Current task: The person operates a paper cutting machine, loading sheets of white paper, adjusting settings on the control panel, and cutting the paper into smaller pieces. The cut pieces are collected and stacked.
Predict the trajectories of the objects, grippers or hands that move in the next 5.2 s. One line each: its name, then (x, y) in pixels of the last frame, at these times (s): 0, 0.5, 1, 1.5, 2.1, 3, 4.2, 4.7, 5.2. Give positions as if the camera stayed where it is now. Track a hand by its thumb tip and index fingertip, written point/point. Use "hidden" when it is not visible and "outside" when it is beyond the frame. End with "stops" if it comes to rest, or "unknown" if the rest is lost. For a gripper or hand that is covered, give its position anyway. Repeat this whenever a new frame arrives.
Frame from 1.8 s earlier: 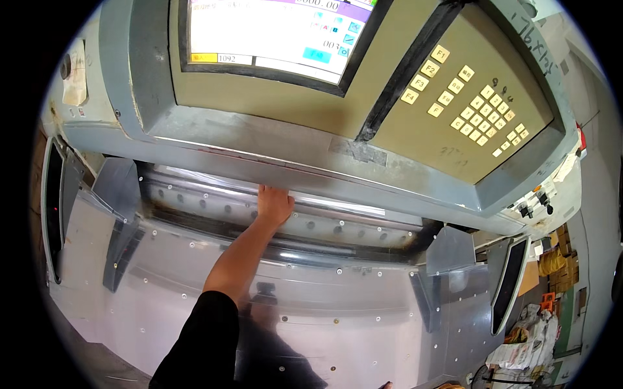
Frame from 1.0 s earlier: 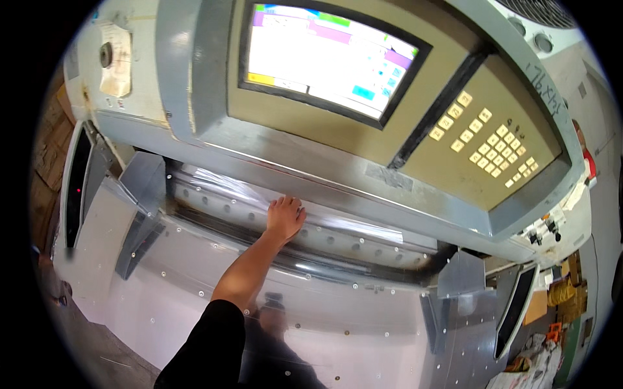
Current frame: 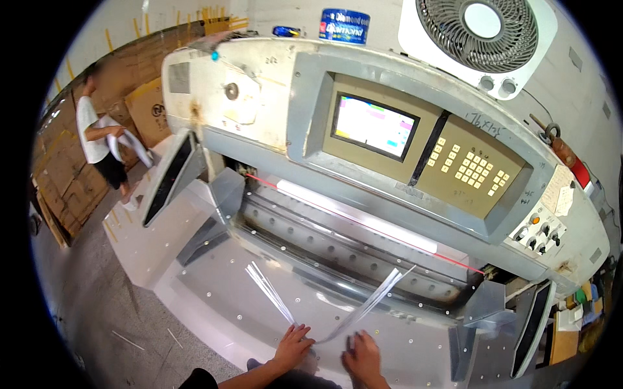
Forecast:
bundle of white paper strips: (323, 339) (311, 370) (312, 355) (314, 336) hidden hidden hidden hidden outside
left hand: (307, 345)/(312, 341) (293, 364)/(294, 361) (289, 387)/(299, 383) (312, 357)/(311, 340) (187, 332)/(184, 334) (201, 338)/(197, 339) (209, 345)/(204, 347) (232, 369)/(226, 368) outside
right hand: (346, 354)/(356, 338) (327, 385)/(337, 369) outside (313, 333)/(314, 324) (460, 214)/(467, 207) (459, 200)/(467, 193) (458, 215)/(464, 212) (445, 228)/(451, 224) outside

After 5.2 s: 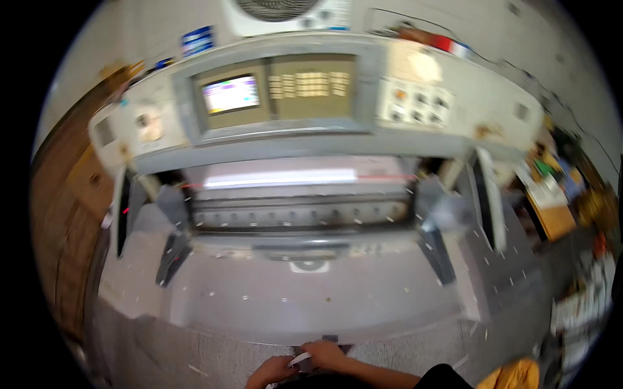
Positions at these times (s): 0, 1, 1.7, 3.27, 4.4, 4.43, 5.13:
bundle of white paper strips: (300, 360) outside hidden (514, 387) hidden hidden hidden
stack of white paper sheets: (280, 178) (280, 178) (280, 178) (280, 178) (280, 178) (280, 178) (275, 195)
left hand: (300, 367)/(294, 365) outside (457, 388)/outside outside (301, 367)/(306, 364) (295, 359)/(300, 356) (282, 209)/(287, 214)
right hand: (309, 355)/(304, 348) outside unknown

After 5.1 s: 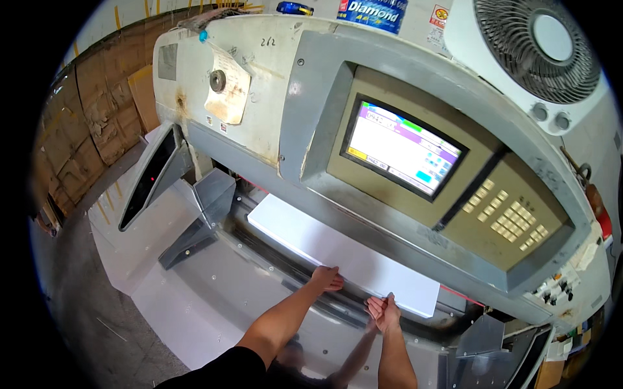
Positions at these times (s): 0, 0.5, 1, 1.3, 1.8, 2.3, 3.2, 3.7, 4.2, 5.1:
stack of white paper sheets: (341, 255) (344, 254) (348, 257) (349, 279) stops
left hand: (337, 269)/(339, 276) (337, 267)/(338, 274) (338, 264)/(337, 270) (286, 286)/(288, 287) (179, 339)/(185, 340) (184, 338)/(189, 346) (182, 336)/(190, 348) (181, 334)/(187, 347) (182, 334)/(186, 345) (183, 336)/(173, 340)
right hand: (392, 296)/(380, 300) (389, 309)/(380, 313) outside outside outside outside outside outside outside (487, 264)/(500, 252)

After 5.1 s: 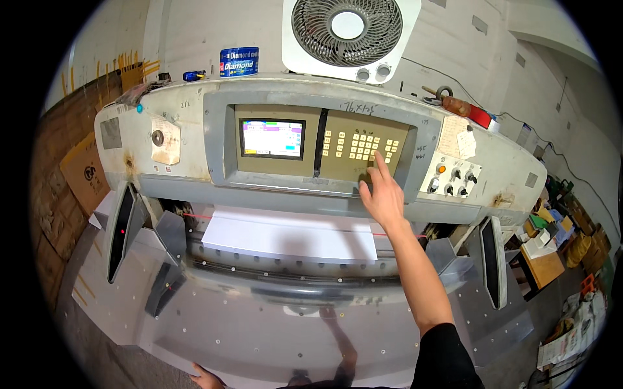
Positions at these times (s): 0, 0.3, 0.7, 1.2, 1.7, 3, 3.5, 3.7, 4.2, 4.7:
right hand: (367, 186)/(374, 175) (364, 178)/(370, 170) (351, 169)/(356, 163) (356, 187)/(360, 183) (372, 191)/(378, 188) (408, 373)/(399, 380) (412, 370)/(401, 377) (410, 371)/(401, 379) stops

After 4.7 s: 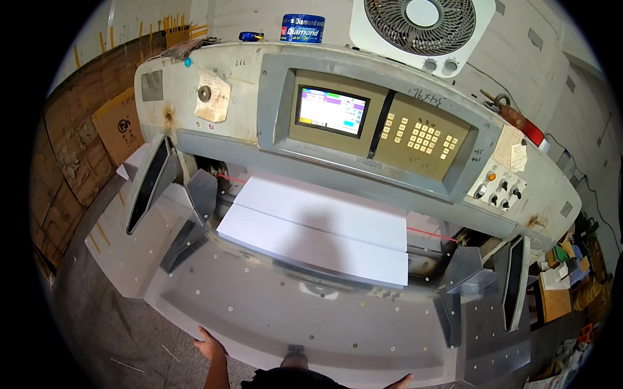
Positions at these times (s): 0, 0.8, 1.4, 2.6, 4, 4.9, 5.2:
right hand: (406, 375)/(397, 384) (405, 377)/(399, 384) (408, 375)/(397, 382) (404, 376)/(394, 386) (419, 176)/(426, 168) (411, 165)/(415, 161) (413, 180)/(416, 176)

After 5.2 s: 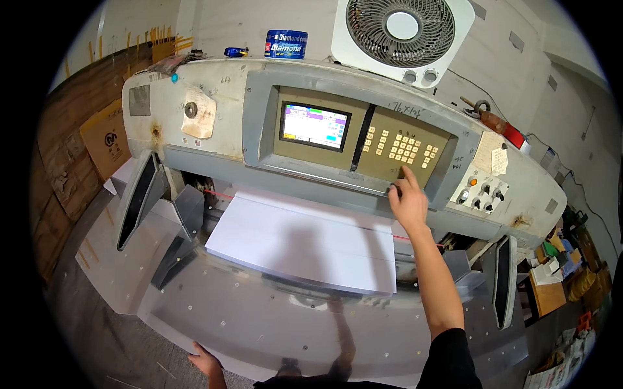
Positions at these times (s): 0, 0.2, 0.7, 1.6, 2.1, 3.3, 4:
right hand: (396, 190)/(399, 186) (410, 191)/(413, 188) (399, 230)/(403, 225) (413, 381)/(403, 379) (409, 378)/(397, 377) (406, 379)/(395, 384) (403, 378)/(393, 386)

